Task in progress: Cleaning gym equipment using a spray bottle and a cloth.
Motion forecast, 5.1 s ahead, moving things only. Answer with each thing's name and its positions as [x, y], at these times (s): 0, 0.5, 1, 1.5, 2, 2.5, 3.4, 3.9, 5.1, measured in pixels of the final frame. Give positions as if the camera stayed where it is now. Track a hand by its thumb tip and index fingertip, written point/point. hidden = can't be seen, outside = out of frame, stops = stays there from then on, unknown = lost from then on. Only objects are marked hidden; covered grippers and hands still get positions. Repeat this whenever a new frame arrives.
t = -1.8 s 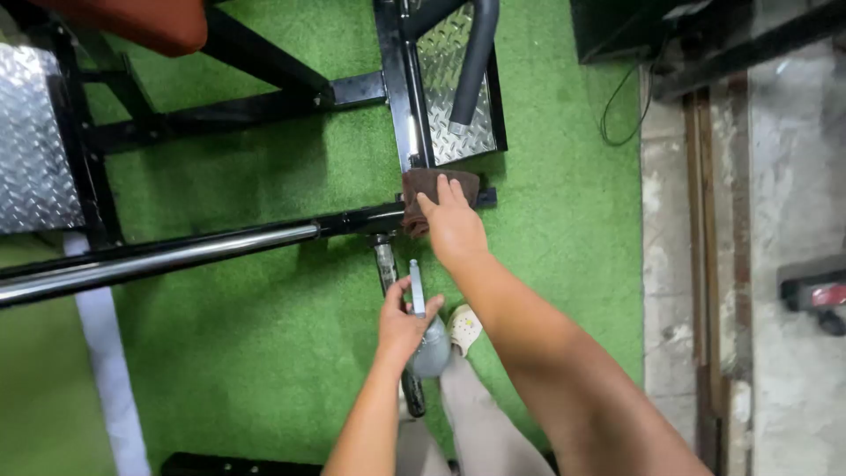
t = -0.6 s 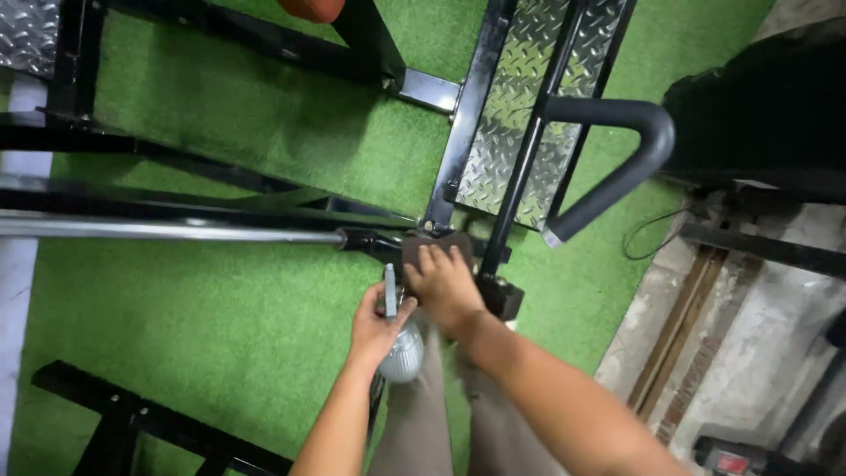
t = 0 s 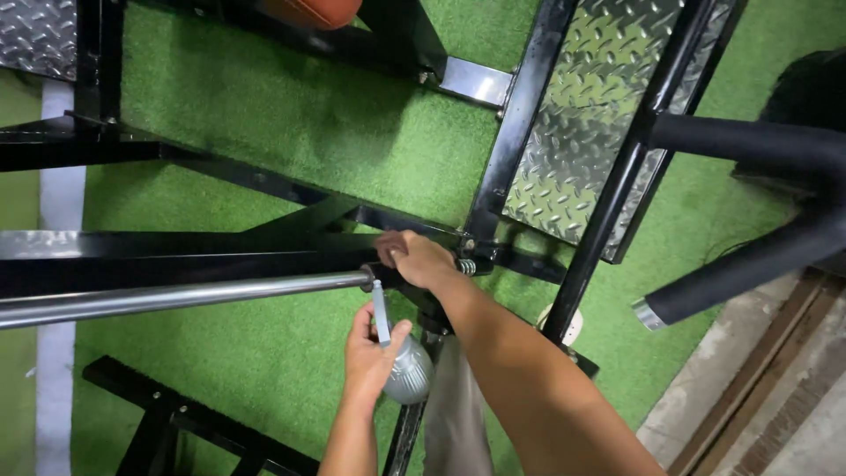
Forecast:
gray spray bottle: [403, 358] [401, 368] [446, 415] [482, 435] [482, 432] [499, 402] [492, 394] [510, 460] outside
brown cleaning cloth: [391, 247] [414, 250] [482, 307] [620, 162] [570, 200] [558, 306] [566, 251] [583, 349] [775, 307]
left hand: [408, 327]/[385, 306] [418, 331]/[396, 305] [481, 376]/[450, 329] [536, 398]/[492, 339] [537, 397]/[498, 338] [555, 363]/[516, 301] [529, 347]/[498, 299] [577, 413]/[532, 339] outside/[699, 435]
right hand: [389, 254]/[387, 246] [425, 271]/[423, 264] [503, 330]/[486, 308] [603, 224]/[585, 191] [598, 236]/[572, 204] [571, 338]/[552, 297] [540, 287]/[575, 230] [577, 391]/[578, 339] [792, 360]/[745, 328]

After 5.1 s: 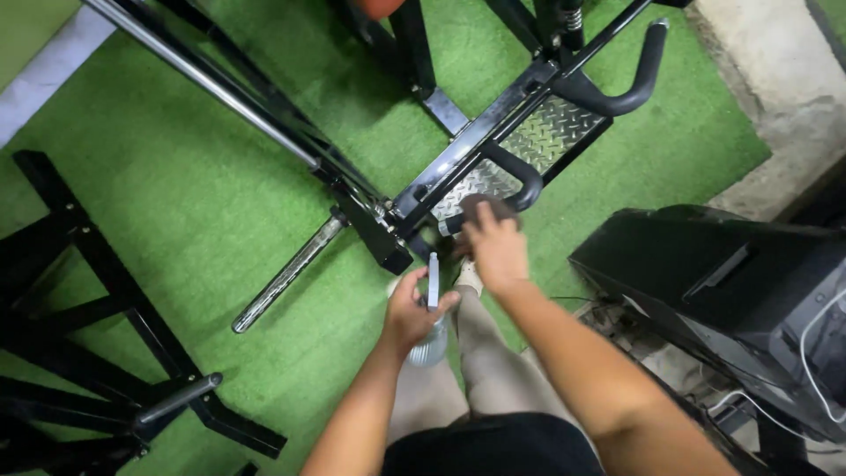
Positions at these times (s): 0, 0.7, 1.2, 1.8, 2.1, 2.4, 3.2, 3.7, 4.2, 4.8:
gray spray bottle: [430, 332] [403, 344] [431, 337] [438, 309] [426, 312] [414, 309] [480, 284] [522, 276] [543, 260] [547, 261]
brown cleaning cloth: [481, 218] [484, 205] [506, 245] [500, 229] [451, 259] [509, 212] [498, 142] [496, 162] [536, 163] [565, 165]
left hand: [455, 299]/[432, 269] [433, 314]/[408, 282] [465, 312]/[444, 276] [470, 286]/[448, 252] [460, 286]/[438, 253] [447, 281]/[425, 247] [499, 247]/[471, 226] [533, 238]/[502, 226] [556, 219]/[519, 206] [560, 219]/[522, 206]
right hand: [478, 244]/[468, 226] [486, 227]/[481, 198] [506, 267]/[496, 254] [486, 239]/[501, 215] [456, 268]/[450, 253] [512, 243]/[505, 207] [503, 156]/[506, 136] [505, 187]/[503, 170] [555, 177]/[542, 167] [592, 178]/[564, 178]

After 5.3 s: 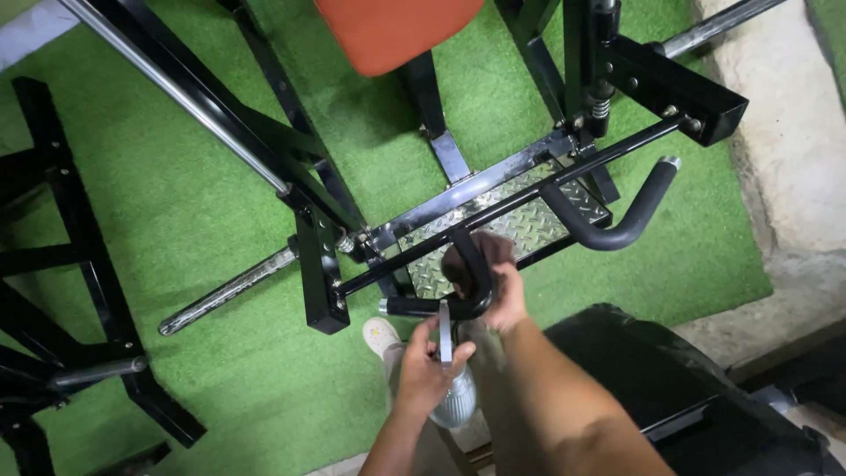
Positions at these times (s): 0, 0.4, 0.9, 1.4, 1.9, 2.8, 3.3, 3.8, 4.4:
gray spray bottle: [452, 385] [438, 402] [384, 438] [338, 429] [335, 436] [509, 368] [495, 351] [468, 320] [451, 333]
brown cleaning cloth: [478, 260] [496, 290] [488, 284] [406, 320] [369, 314] [499, 205] [489, 212] [540, 222] [481, 217]
left hand: [471, 351]/[441, 320] [461, 366]/[433, 331] [421, 408]/[406, 360] [367, 399]/[353, 357] [364, 407]/[349, 362] [523, 327]/[492, 302] [509, 308]/[476, 282] [494, 283]/[460, 252] [478, 291]/[449, 259]
right hand: [493, 266]/[468, 252] [503, 292]/[487, 282] [488, 314]/[485, 278] [390, 336]/[418, 307] [366, 351]/[360, 312] [495, 237]/[488, 206] [484, 228]/[476, 215] [543, 224]/[548, 214] [505, 243]/[487, 226]

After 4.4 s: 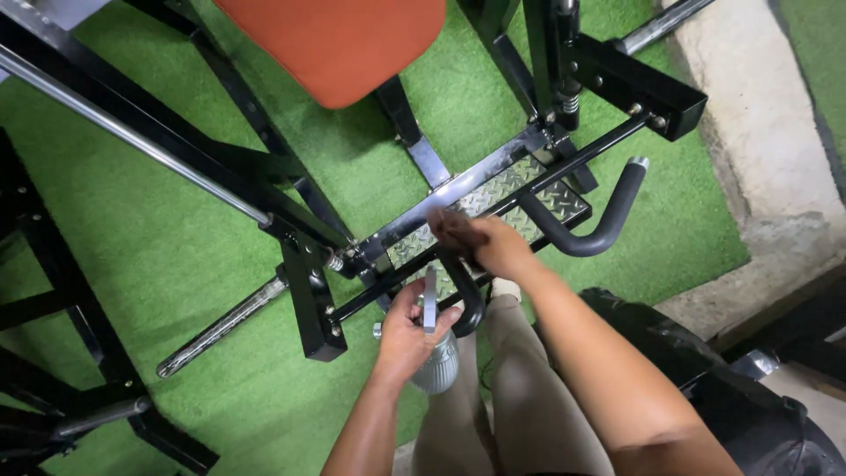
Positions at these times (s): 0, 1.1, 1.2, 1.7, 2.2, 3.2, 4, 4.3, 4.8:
gray spray bottle: [435, 354] [539, 327] [543, 329] [528, 353] [503, 378] [578, 333] [547, 365] [534, 374] [529, 347]
brown cleaning cloth: [455, 233] [549, 206] [521, 199] [554, 250] [540, 231] [600, 231] [602, 231] [569, 258] [554, 235]
left hand: [456, 312]/[426, 281] [569, 277]/[536, 249] [572, 282]/[539, 255] [559, 308]/[520, 280] [542, 334]/[509, 299] [622, 295]/[574, 255] [598, 333]/[560, 286] [587, 337]/[560, 293] [564, 307]/[530, 270]
right hand: [480, 256]/[461, 241] [568, 219]/[560, 210] [539, 229]/[532, 208] [575, 282]/[558, 262] [550, 273]/[544, 253] [625, 251]/[593, 239] [590, 262]/[596, 229] [548, 286]/[552, 260] [562, 269]/[540, 255]

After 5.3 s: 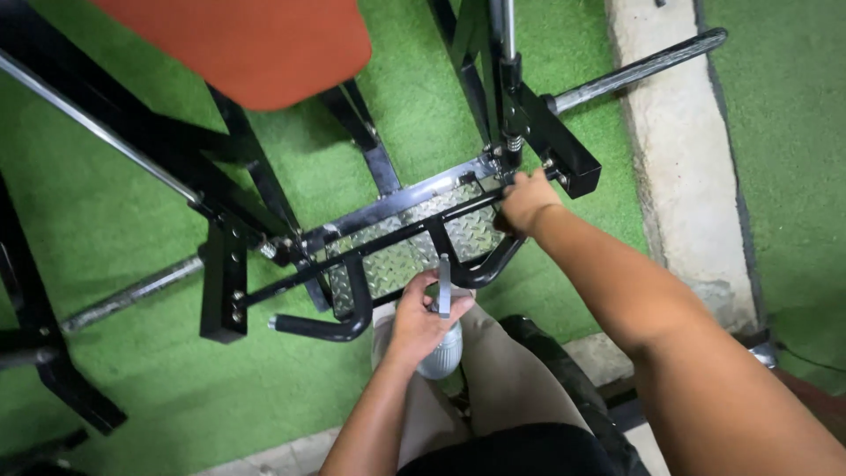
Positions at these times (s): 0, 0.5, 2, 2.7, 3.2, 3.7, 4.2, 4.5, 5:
gray spray bottle: [442, 342] [427, 355] [435, 289] [510, 222] [481, 216] [426, 233] [398, 249] [436, 256] [583, 251]
brown cleaning cloth: [510, 208] [475, 242] [520, 166] [565, 227] [524, 203] [521, 159] [443, 208] [557, 131] [548, 136]
left hand: [469, 303]/[446, 276] [451, 314]/[427, 290] [466, 251]/[442, 234] [554, 226]/[533, 193] [527, 218]/[507, 189] [477, 219]/[455, 190] [445, 229]/[422, 197] [483, 223]/[457, 191] [610, 203]/[571, 189]
right hand: [517, 224]/[516, 215] [486, 256]/[477, 258] [523, 170]/[530, 163] [569, 243]/[573, 221] [522, 204]/[518, 206] [504, 184]/[537, 165] [443, 220]/[437, 216] [557, 175]/[559, 127] [562, 158]/[550, 137]

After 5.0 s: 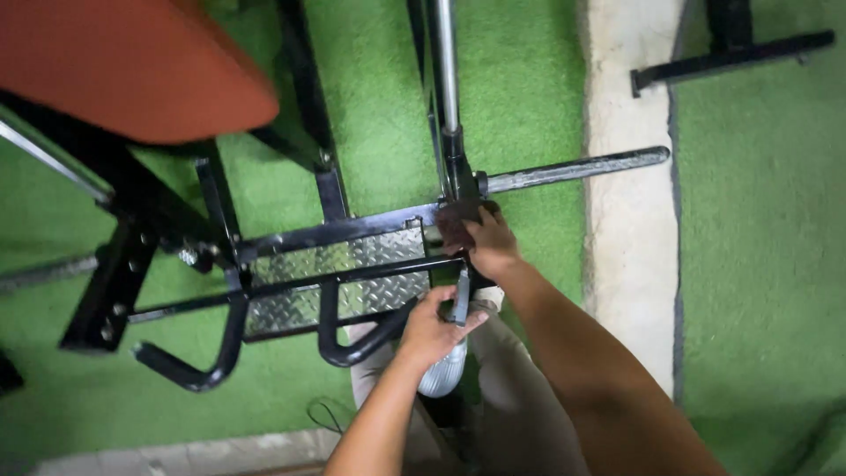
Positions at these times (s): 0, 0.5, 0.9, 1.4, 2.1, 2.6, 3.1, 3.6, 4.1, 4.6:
gray spray bottle: [446, 360] [485, 332] [480, 338] [464, 351] [471, 328] [462, 388] [478, 379] [497, 348] [544, 294] [550, 266]
brown cleaning cloth: [461, 223] [456, 184] [456, 195] [433, 254] [433, 201] [474, 296] [507, 274] [496, 234] [539, 172] [556, 164]
left hand: [482, 318]/[456, 290] [508, 290]/[478, 272] [504, 303]/[471, 281] [475, 302]/[458, 291] [478, 291]/[452, 280] [493, 338]/[458, 316] [509, 335]/[477, 316] [523, 306]/[488, 281] [562, 257]/[532, 242] [570, 237]/[533, 220]
right hand: [470, 248]/[464, 225] [462, 197]/[456, 180] [474, 209]/[459, 192] [456, 260]/[434, 257] [441, 208]/[443, 207] [499, 313]/[483, 300] [499, 265]/[475, 265] [498, 243]/[499, 239] [537, 197]/[535, 170] [559, 183]/[545, 166]

